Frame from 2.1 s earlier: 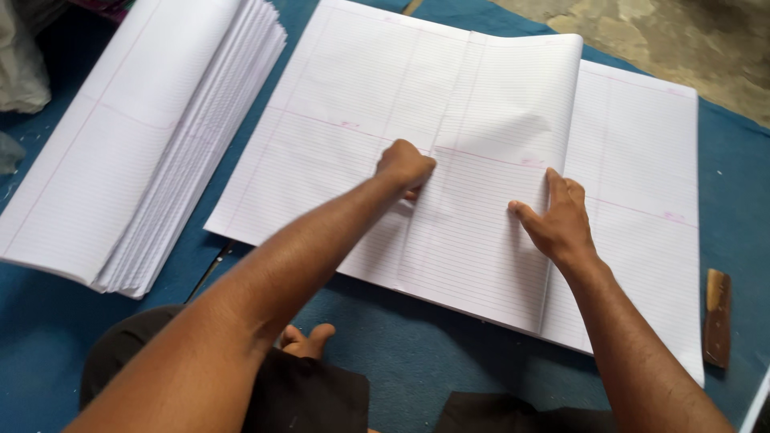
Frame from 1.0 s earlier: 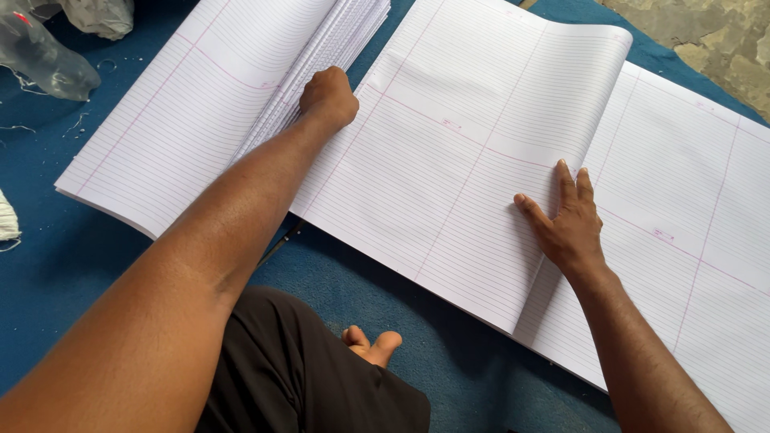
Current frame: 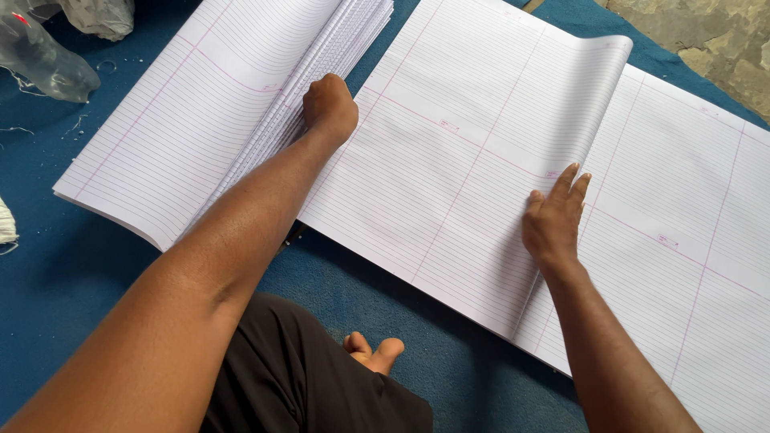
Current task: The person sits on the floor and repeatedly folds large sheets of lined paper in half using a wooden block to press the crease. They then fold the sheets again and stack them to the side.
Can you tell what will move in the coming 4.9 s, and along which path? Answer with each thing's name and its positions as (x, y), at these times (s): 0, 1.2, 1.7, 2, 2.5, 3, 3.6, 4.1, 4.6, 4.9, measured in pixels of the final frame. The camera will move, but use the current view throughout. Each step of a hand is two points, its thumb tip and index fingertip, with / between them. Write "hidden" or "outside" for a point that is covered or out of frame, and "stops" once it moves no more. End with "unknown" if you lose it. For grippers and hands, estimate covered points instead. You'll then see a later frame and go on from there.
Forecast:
bunch of lined paper sheets: (463, 142) (466, 166) (479, 160) (479, 160) (479, 160) (479, 160) (490, 145) (492, 145) (484, 142) (486, 141)
brown wooden block: outside outside outside outside (741, 289) (570, 255) (599, 178) (627, 96) (634, 72) (623, 89)
left hand: (340, 100)/(339, 100) (482, 209)/(494, 142) (482, 208)/(493, 142) (481, 209)/(494, 143) (483, 209)/(493, 144) (486, 210)/(495, 148) (487, 209)/(493, 149) (483, 209)/(492, 148) stops
right hand: (535, 192)/(579, 168) (636, 275)/(645, 265) outside outside (686, 267)/(685, 254) (546, 251)/(526, 225) (584, 187)/(574, 160) (612, 112)/(619, 82) (618, 89)/(637, 60) (608, 106)/(616, 76)

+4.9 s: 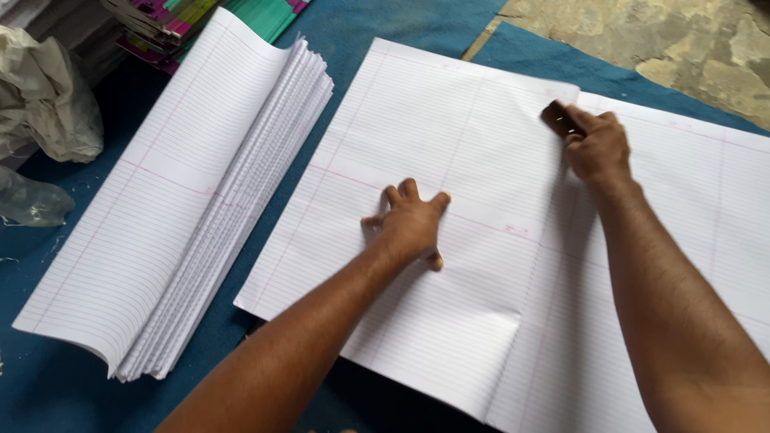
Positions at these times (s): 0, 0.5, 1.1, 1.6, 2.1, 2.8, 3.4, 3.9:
bunch of lined paper sheets: (427, 204) (430, 212) (423, 218) (429, 221) (429, 221) (425, 223) (470, 239) (501, 262)
brown wooden block: (568, 126) (544, 240) outside (528, 431) (709, 399) (684, 406) stops
left hand: (443, 271)/(448, 203) (443, 268)/(445, 190) (445, 266)/(418, 207) (444, 264)/(413, 216) (426, 279)/(416, 220) (432, 254)/(407, 212) (367, 224)/(354, 204) (373, 226)/(374, 226)
right hand: (568, 136)/(569, 105) (543, 238)/(531, 208) (516, 407)/(484, 377) (533, 409)/(511, 370) (686, 373)/(693, 347) (543, 259)/(561, 264) (604, 267)/(598, 286) (626, 269)/(623, 275)

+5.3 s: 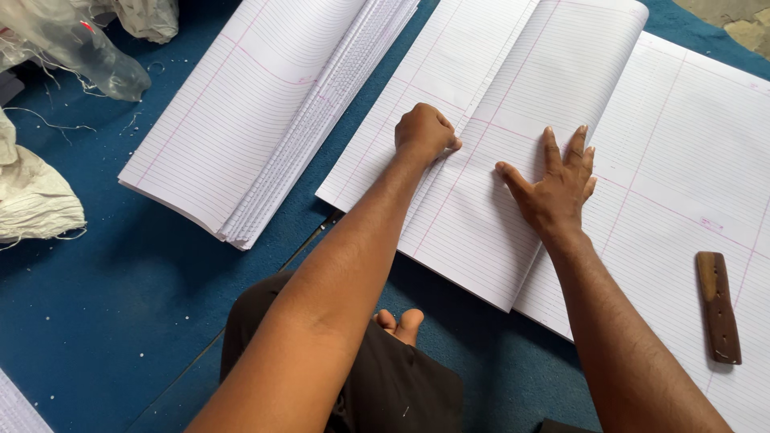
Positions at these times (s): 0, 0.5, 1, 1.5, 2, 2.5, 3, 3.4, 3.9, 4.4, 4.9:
bunch of lined paper sheets: (523, 142) (521, 140) (522, 141) (531, 142) (531, 142) (536, 142) (536, 144) (536, 145) (539, 142) (537, 132) (535, 125)
brown wooden block: (718, 308) (718, 308) (718, 308) (718, 308) (718, 308) (712, 304) (624, 202) (542, 231) (560, 179) (605, 84) (636, 29)
left hand: (460, 143)/(451, 138) (451, 143)/(450, 140) (460, 138)/(452, 138) (466, 139)/(472, 140) (485, 163)/(514, 130) (486, 186)/(531, 132) (488, 187)/(533, 130) (488, 189)/(531, 133) (483, 187)/(530, 132) (482, 183)/(530, 128) (484, 177)/(530, 126)
right hand: (497, 171)/(548, 135) (489, 173)/(540, 137) (485, 173)/(538, 138) (490, 174)/(539, 140) (620, 207)/(629, 191) (693, 304)/(726, 298) (608, 210)/(608, 195) (538, 245)/(521, 210) (555, 201)/(550, 168) (596, 108)/(598, 77) (630, 58)/(641, 23)

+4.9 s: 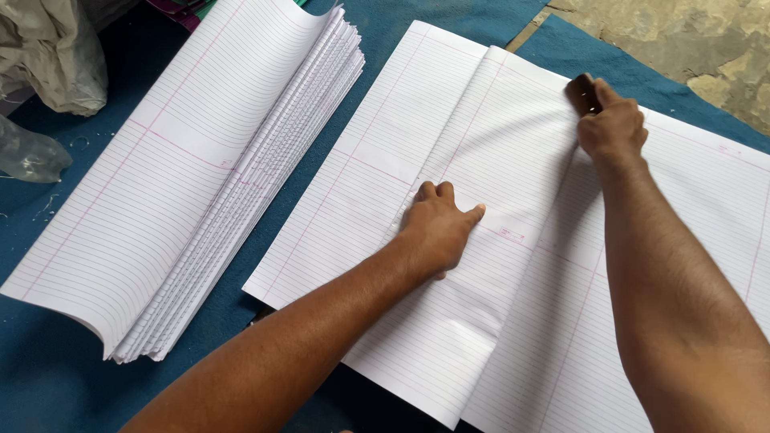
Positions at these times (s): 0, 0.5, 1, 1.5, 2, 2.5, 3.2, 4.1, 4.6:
bunch of lined paper sheets: (479, 223) (475, 226) (479, 220) (490, 224) (486, 225) (485, 225) (483, 240) (466, 224) (508, 247)
brown wooden block: (590, 103) (595, 96) (575, 153) (549, 266) (500, 400) outside (634, 414) outside outside
left hand: (433, 269)/(483, 206) (429, 265)/(481, 210) (427, 270)/(483, 203) (443, 268)/(448, 228) (448, 268)/(443, 216) (447, 267)/(445, 216) (460, 288)/(460, 262) (490, 282)/(496, 238) (539, 262)/(532, 258)
right hand: (592, 121)/(601, 83) (603, 119)/(605, 78) (573, 163)/(574, 124) (544, 246)/(535, 211) (500, 359)/(483, 320) outside/(461, 396) (617, 391)/(605, 346) outside outside

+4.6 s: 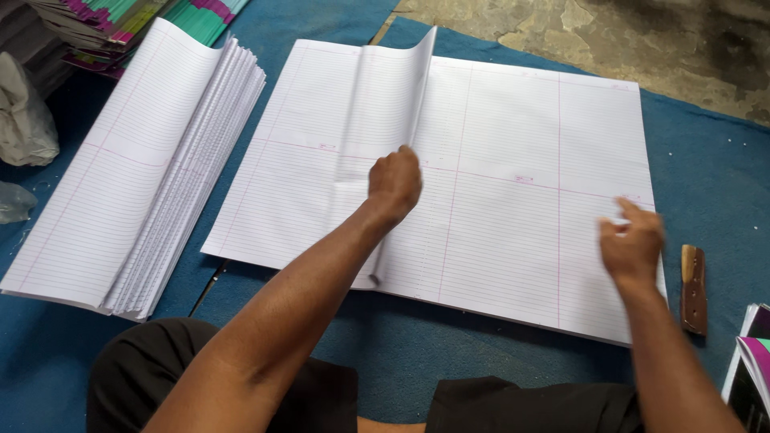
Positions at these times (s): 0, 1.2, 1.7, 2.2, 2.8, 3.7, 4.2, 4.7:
bunch of lined paper sheets: (385, 162) (379, 156) (243, 129) (135, 159) (139, 168) (128, 164) stops
left hand: (409, 168)/(406, 169) (339, 166)/(330, 143) (199, 132)/(195, 105) (87, 172)/(83, 154) (95, 184)/(86, 173) (319, 215)/(321, 185) (395, 278)/(396, 219) (492, 299)/(502, 251)
right hand: (605, 224)/(619, 203) (392, 201)/(407, 193) (240, 176)/(254, 168) (124, 210)/(158, 196) (137, 221)/(197, 190) (357, 214)/(367, 206) (487, 247)/(498, 230) (626, 290)/(655, 292)

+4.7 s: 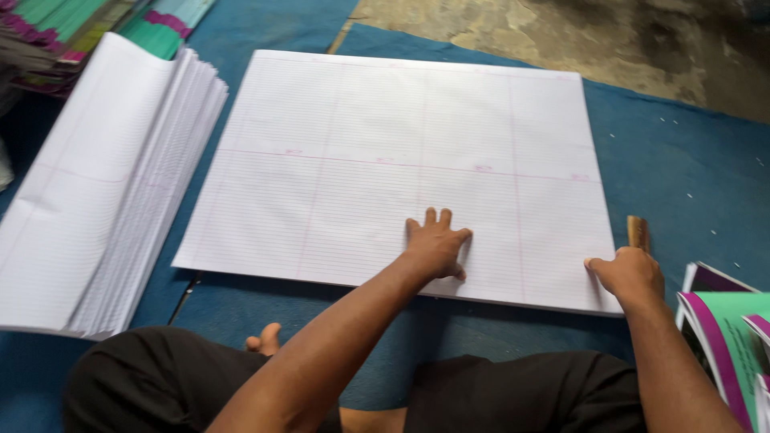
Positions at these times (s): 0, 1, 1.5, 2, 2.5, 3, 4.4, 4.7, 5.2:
left hand: (464, 283)/(470, 236) (515, 279)/(521, 241) (533, 250)/(533, 240) (561, 184)/(568, 200) (538, 152)/(548, 168) (539, 148)/(542, 159) (572, 171)/(543, 138) (589, 162)/(544, 145) (582, 170)/(544, 138)
right hand: (588, 264)/(613, 263) (607, 276)/(625, 268) (620, 279)/(621, 300) (589, 281)/(605, 294) (591, 306)/(619, 319) stops

